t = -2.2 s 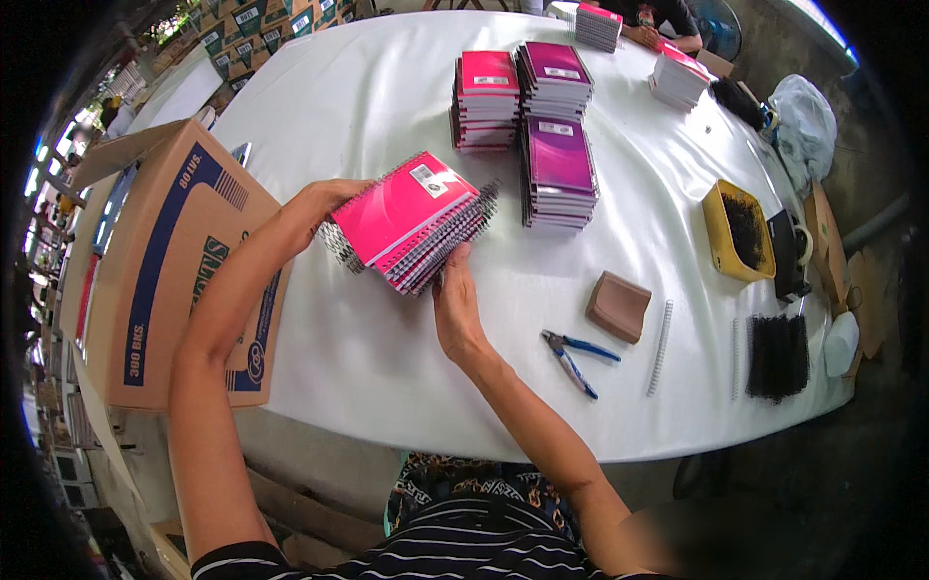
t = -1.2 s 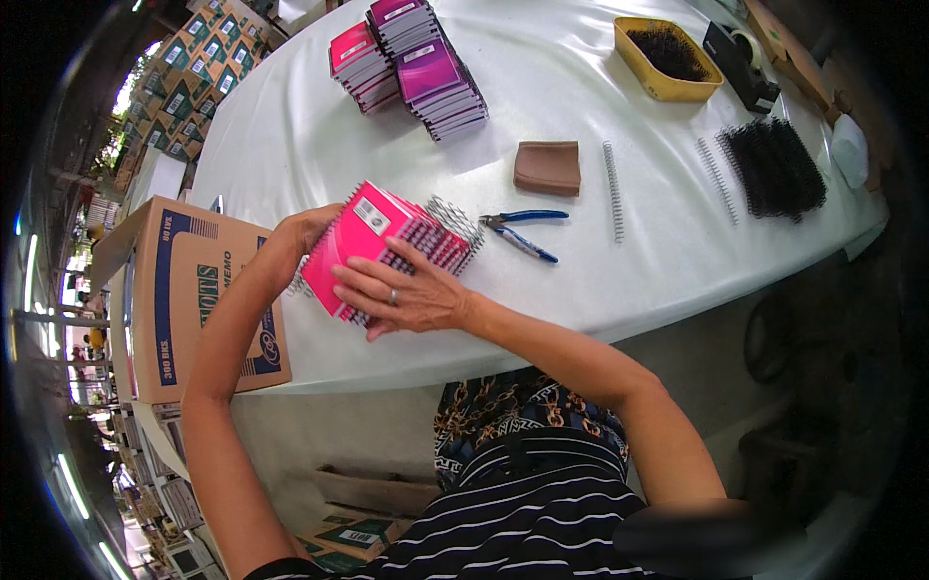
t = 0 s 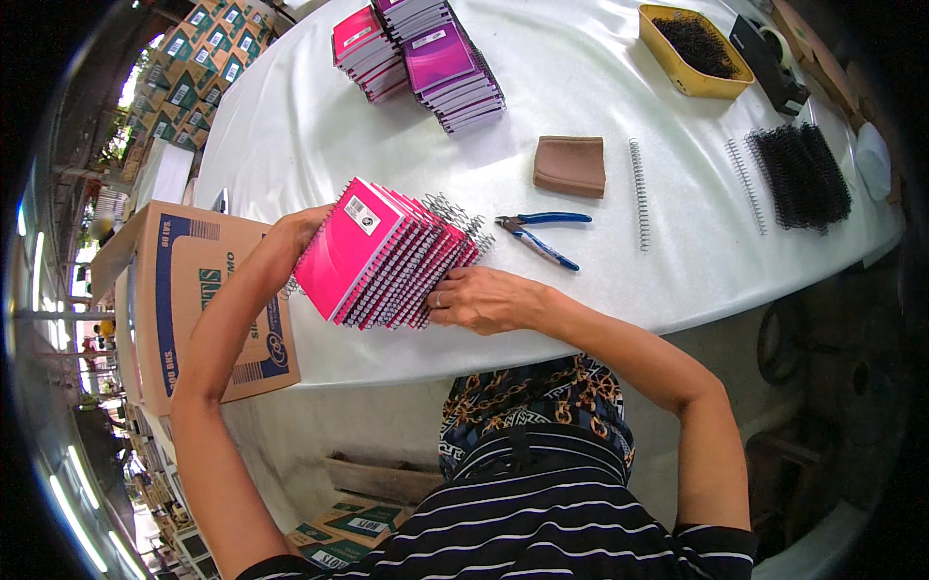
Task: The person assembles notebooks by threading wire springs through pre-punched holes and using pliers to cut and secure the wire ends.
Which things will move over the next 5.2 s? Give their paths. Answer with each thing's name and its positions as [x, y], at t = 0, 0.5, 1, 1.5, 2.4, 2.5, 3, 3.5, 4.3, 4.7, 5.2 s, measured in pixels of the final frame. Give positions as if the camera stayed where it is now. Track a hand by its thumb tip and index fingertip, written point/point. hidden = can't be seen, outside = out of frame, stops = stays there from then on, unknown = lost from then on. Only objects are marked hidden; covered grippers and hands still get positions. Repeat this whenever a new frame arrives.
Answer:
blue-handled cutting pliers: [536, 232] [542, 234] [543, 235] [439, 273] [447, 276] [446, 278] [442, 278] [447, 276] [447, 274] [446, 270] [454, 279]
left hand: [387, 195]/[398, 209] [440, 244]/[426, 199] [451, 218]/[467, 173] [438, 210]/[482, 168] [437, 211]/[482, 170] [436, 211]/[483, 169] [435, 209]/[481, 166] [443, 218]/[492, 170] [441, 213]/[490, 171] [442, 215]/[487, 173] [445, 220]/[490, 174]
right hand: [470, 309]/[458, 302] [557, 272]/[555, 245] [535, 244]/[533, 247] [470, 229]/[416, 295] [475, 232]/[424, 297] [473, 236]/[424, 301] [469, 232]/[423, 294] [477, 241]/[425, 300] [477, 233]/[429, 295] [476, 227]/[427, 288] [481, 239]/[433, 299]

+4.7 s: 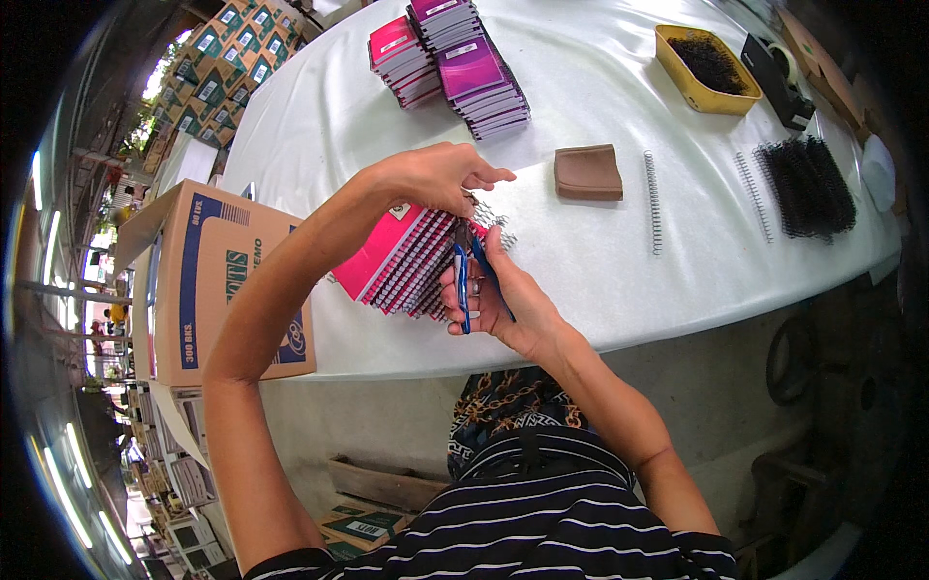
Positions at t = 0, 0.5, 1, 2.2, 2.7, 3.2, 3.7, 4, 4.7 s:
blue-handled cutting pliers: [469, 262] [475, 271] [482, 269] [494, 281] [494, 274] [497, 277] [505, 278] [508, 276] [510, 292]
left hand: [466, 213]/[509, 176] [468, 218]/[511, 178] [467, 213]/[507, 182] [478, 234]/[495, 219] [487, 235]/[518, 216] [486, 240]/[510, 221] [486, 228]/[511, 216] [496, 232]/[516, 215] [490, 229]/[519, 224]
right hand: [498, 224]/[448, 280] [502, 236]/[454, 291] [508, 236]/[458, 288] [517, 251]/[472, 302] [515, 243]/[480, 295] [519, 249]/[480, 301] [524, 248]/[483, 296] [530, 245]/[501, 297] [529, 258]/[490, 307]

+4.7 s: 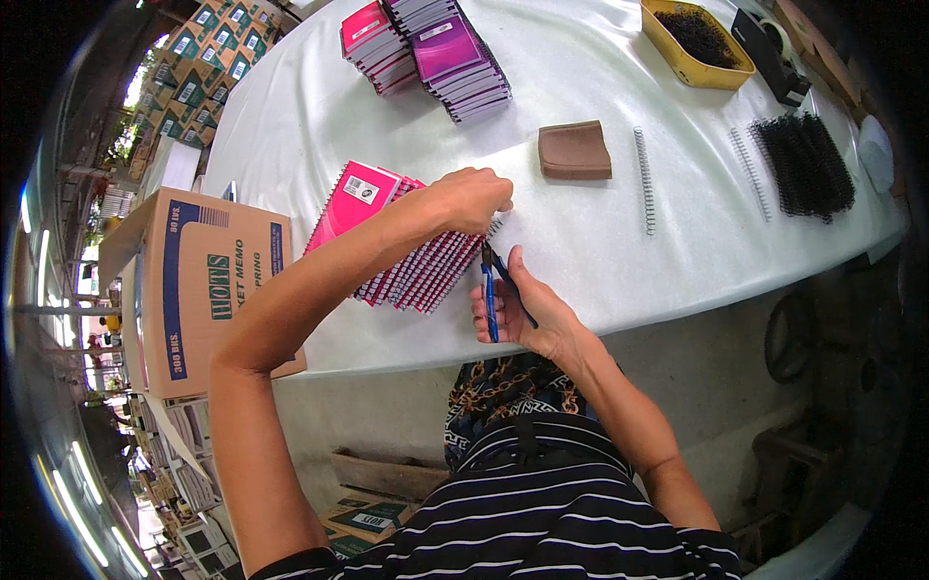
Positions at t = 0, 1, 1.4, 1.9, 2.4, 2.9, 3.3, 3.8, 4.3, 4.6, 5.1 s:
stack of pink spiral notebooks: [395, 241] [390, 238] [388, 240] [390, 241] [390, 241] [390, 241] [390, 241] [378, 230] [382, 216] [383, 209] [388, 203]
blue-handled cutting pliers: [496, 280] [497, 271] [501, 279] [588, 215] [603, 217] [603, 217] [603, 217] [587, 224] [545, 257] [453, 268] [434, 263]
left hand: [474, 214]/[505, 207] [482, 221]/[494, 217] [484, 221]/[493, 217] [499, 216]/[522, 196] [448, 154]/[456, 86] [320, 329]/[250, 326] [467, 330]/[392, 308] [432, 304]/[377, 291] [375, 286]/[309, 274] [423, 265]/[337, 267] [428, 263]/[344, 258]
right hand: [517, 243]/[478, 295] [516, 237]/[489, 289] [519, 240]/[478, 289] [560, 237]/[606, 215] [490, 264]/[495, 242] [493, 149]/[498, 139] outside [600, 227]/[616, 207] [581, 258]/[561, 231] [501, 242]/[480, 230] [492, 233]/[471, 238]

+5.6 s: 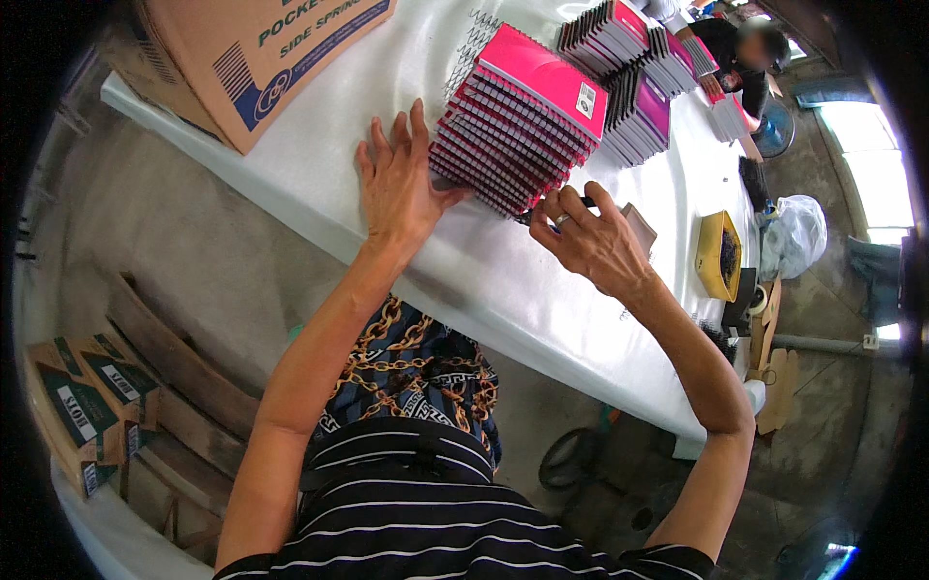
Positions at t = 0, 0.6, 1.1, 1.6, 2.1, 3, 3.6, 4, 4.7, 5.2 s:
blue-handled cutting pliers: [556, 212] [536, 229] [548, 220] [560, 214] [568, 213] [566, 197] [568, 197] [555, 206] [582, 179] [580, 181]
left hand: [464, 190]/[415, 103] [465, 191]/[416, 105] [485, 188]/[424, 99] stops
right hand: [557, 228]/[548, 216] [555, 247]/[558, 226] [561, 235]/[561, 226] [574, 226]/[563, 215] [583, 229]/[567, 215] [586, 215]/[570, 201] [589, 211]/[575, 197] [587, 228]/[581, 211] [606, 201]/[593, 183] [599, 198]/[587, 185]

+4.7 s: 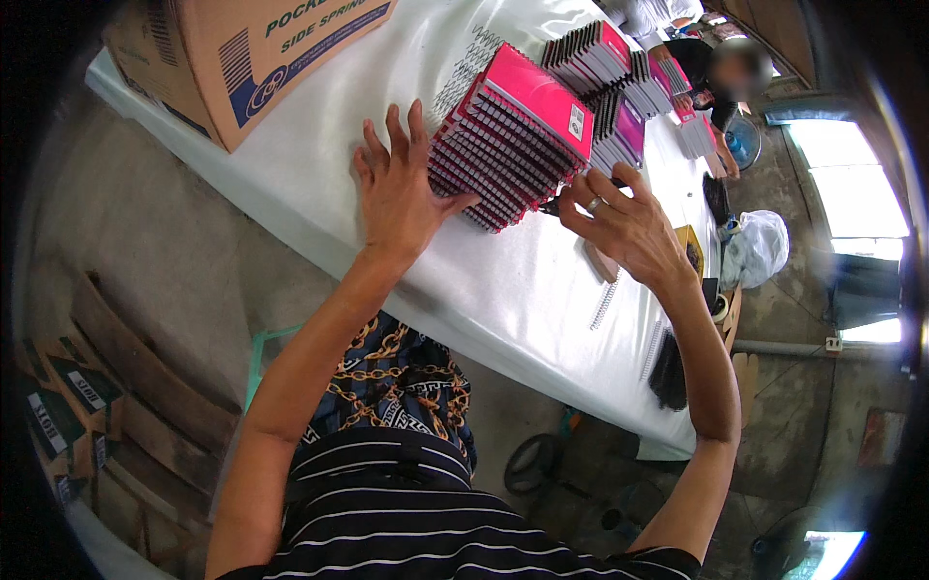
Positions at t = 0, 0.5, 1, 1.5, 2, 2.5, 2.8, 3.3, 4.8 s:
blue-handled cutting pliers: [572, 200] [569, 202] [553, 219] [580, 204] [592, 201] [584, 207] [594, 188] stops
left hand: [476, 197]/[414, 105] [509, 191]/[446, 89] [506, 192]/[444, 92] [511, 179]/[453, 81] [540, 170]/[463, 57] [564, 117]/[550, 93] [568, 115]/[564, 92] [567, 117]/[564, 94] [559, 114]/[555, 94]
right hand: [586, 219]/[576, 202] [580, 216]/[571, 204] [578, 247]/[584, 234] [597, 216]/[590, 206] [602, 212]/[602, 196] [602, 219]/[604, 212] [614, 201]/[606, 191] [604, 210]/[603, 201] [618, 215]/[618, 209]

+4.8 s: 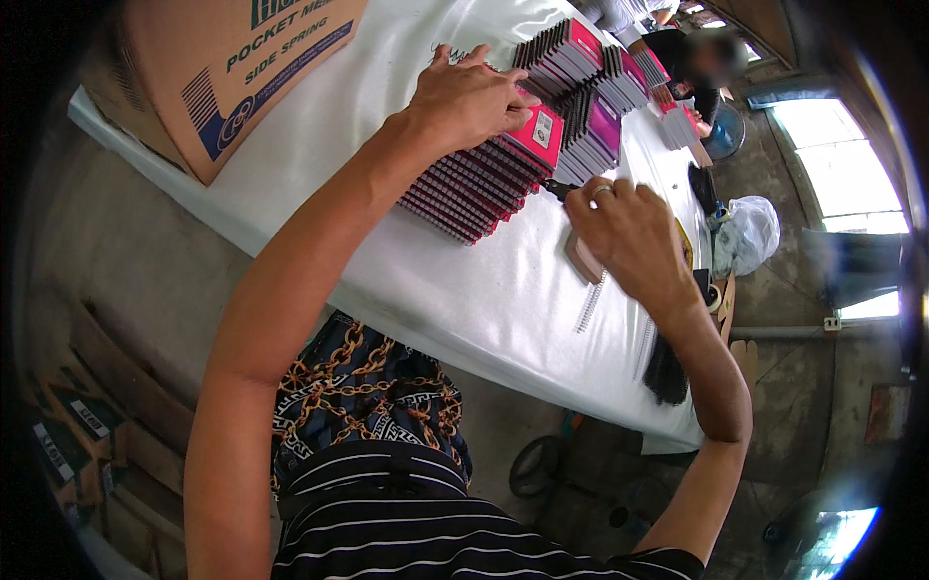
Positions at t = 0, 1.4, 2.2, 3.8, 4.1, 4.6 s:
stack of pink spiral notebooks: [486, 155] [454, 146] [444, 207] [423, 194] [468, 197] [459, 192]
blue-handled cutting pliers: [570, 194] [536, 289] [536, 289] [534, 289] [493, 260] [484, 225]
left hand: [525, 118]/[522, 98] [390, 217]/[362, 198] [447, 139]/[437, 160] [473, 213]/[464, 160] [541, 203]/[568, 198] [521, 187]/[561, 203]
right hand: [592, 215]/[591, 210] [496, 205]/[496, 183] [469, 248]/[467, 245] [525, 298]/[550, 284] [554, 261]/[480, 272] [530, 223]/[482, 253]

